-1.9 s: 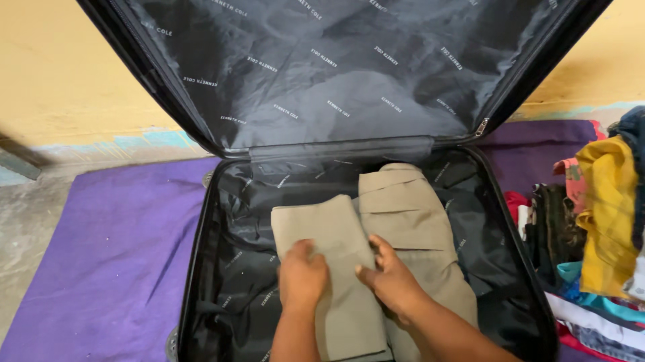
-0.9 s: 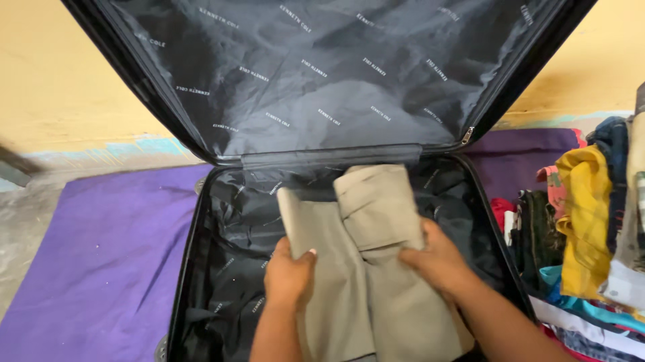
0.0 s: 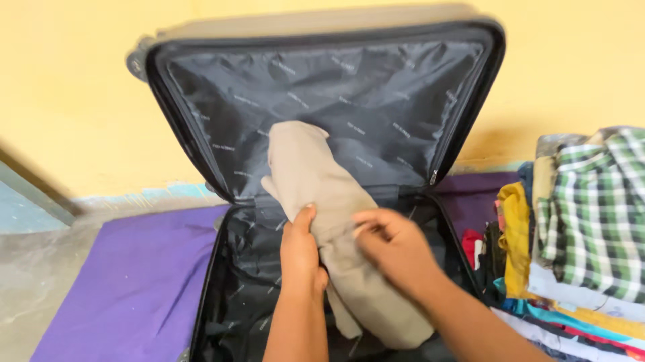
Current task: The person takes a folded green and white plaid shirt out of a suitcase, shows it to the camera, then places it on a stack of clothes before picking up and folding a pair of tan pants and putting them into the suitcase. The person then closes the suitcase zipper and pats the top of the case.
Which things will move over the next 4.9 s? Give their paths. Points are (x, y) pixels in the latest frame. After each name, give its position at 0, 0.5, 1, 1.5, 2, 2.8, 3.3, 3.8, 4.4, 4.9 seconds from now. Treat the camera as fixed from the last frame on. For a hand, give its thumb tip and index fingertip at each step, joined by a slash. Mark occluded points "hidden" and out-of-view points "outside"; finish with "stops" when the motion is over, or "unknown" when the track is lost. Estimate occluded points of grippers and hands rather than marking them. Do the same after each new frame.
folded tan pants: (341, 231) (356, 163) (381, 173) (458, 184) (462, 212) (449, 243) (435, 257) (455, 300) (446, 282) (488, 252)
left hand: (310, 206)/(316, 202) (293, 138)/(312, 132) (304, 127)/(331, 125) (404, 141)/(404, 145) (433, 118)/(393, 139) (407, 139)/(391, 155) (418, 166)/(376, 156) (455, 303)/(446, 150) (431, 229)/(399, 192) (359, 150)/(344, 134)
right hand: (360, 241)/(356, 227) (449, 191)/(420, 188) (480, 221)/(452, 197) (529, 217)/(493, 187) (527, 225)/(493, 193) (516, 217)/(478, 191) (488, 206)/(463, 185) (458, 247)/(437, 214) (498, 283)/(456, 207) outside/(574, 233)

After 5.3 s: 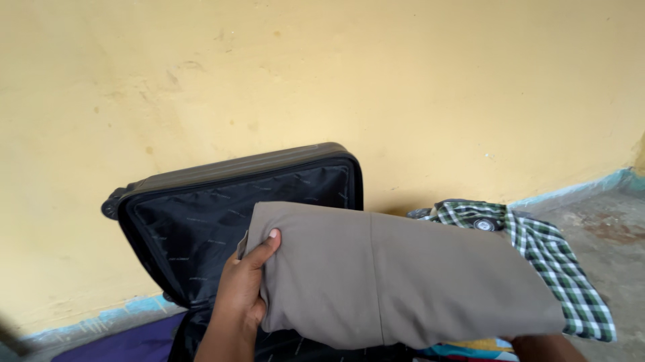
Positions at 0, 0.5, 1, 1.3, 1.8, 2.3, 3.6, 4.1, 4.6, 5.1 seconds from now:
folded tan pants: (398, 277) (477, 239) (512, 245) (499, 257) (499, 260) (493, 271) (464, 229) stops
gray hard-shell suitcase: (227, 246) (227, 246) (227, 246) (227, 246) (227, 246) (227, 246) (227, 246) (227, 246) (261, 243) (257, 245)
left hand: (279, 227)/(270, 233) (369, 213)/(366, 221) (405, 202)/(401, 214) (405, 224)/(380, 217) (489, 224)/(458, 206) (492, 244)/(463, 217) (386, 223)/(363, 197) (259, 216)/(242, 179) (229, 207)/(222, 177) (220, 221)/(219, 187)
right hand: (512, 248)/(456, 250) (607, 178)/(565, 187) (621, 228)/(607, 229) (591, 238)/(594, 235) (512, 227)/(516, 203) (500, 254)/(515, 228) (389, 224)/(396, 202) (316, 202)/(325, 166) (301, 182)/(292, 162) (309, 203)/(293, 183)

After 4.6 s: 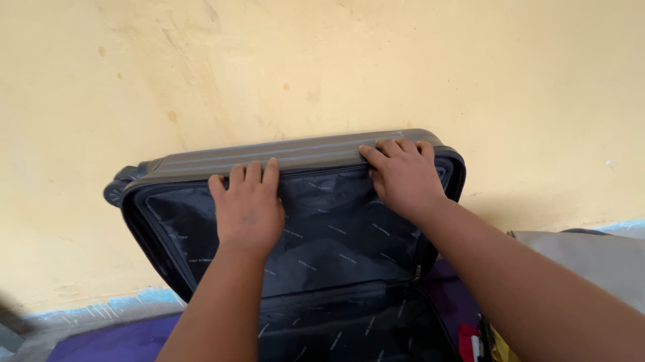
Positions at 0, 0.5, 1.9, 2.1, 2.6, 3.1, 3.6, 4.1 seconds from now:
gray hard-shell suitcase: (307, 246) (307, 252) outside outside outside outside outside outside
left hand: (276, 201)/(269, 159) (265, 222)/(267, 174) outside outside outside outside outside outside
right hand: (376, 176)/(365, 146) (395, 210)/(375, 179) outside outside outside outside outside outside/(381, 359)

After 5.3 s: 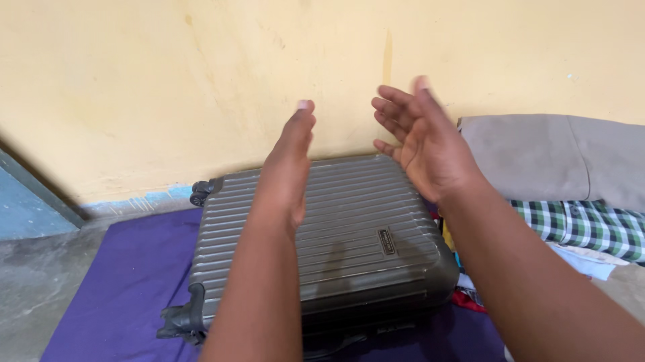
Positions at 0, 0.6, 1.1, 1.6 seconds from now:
left hand: (303, 109)/(309, 107) (219, 182)/(250, 155) (218, 179)/(250, 154) (307, 142)/(266, 112)
right hand: (422, 82)/(378, 90) (497, 142)/(433, 137) (507, 133)/(441, 128) (411, 112)/(447, 80)

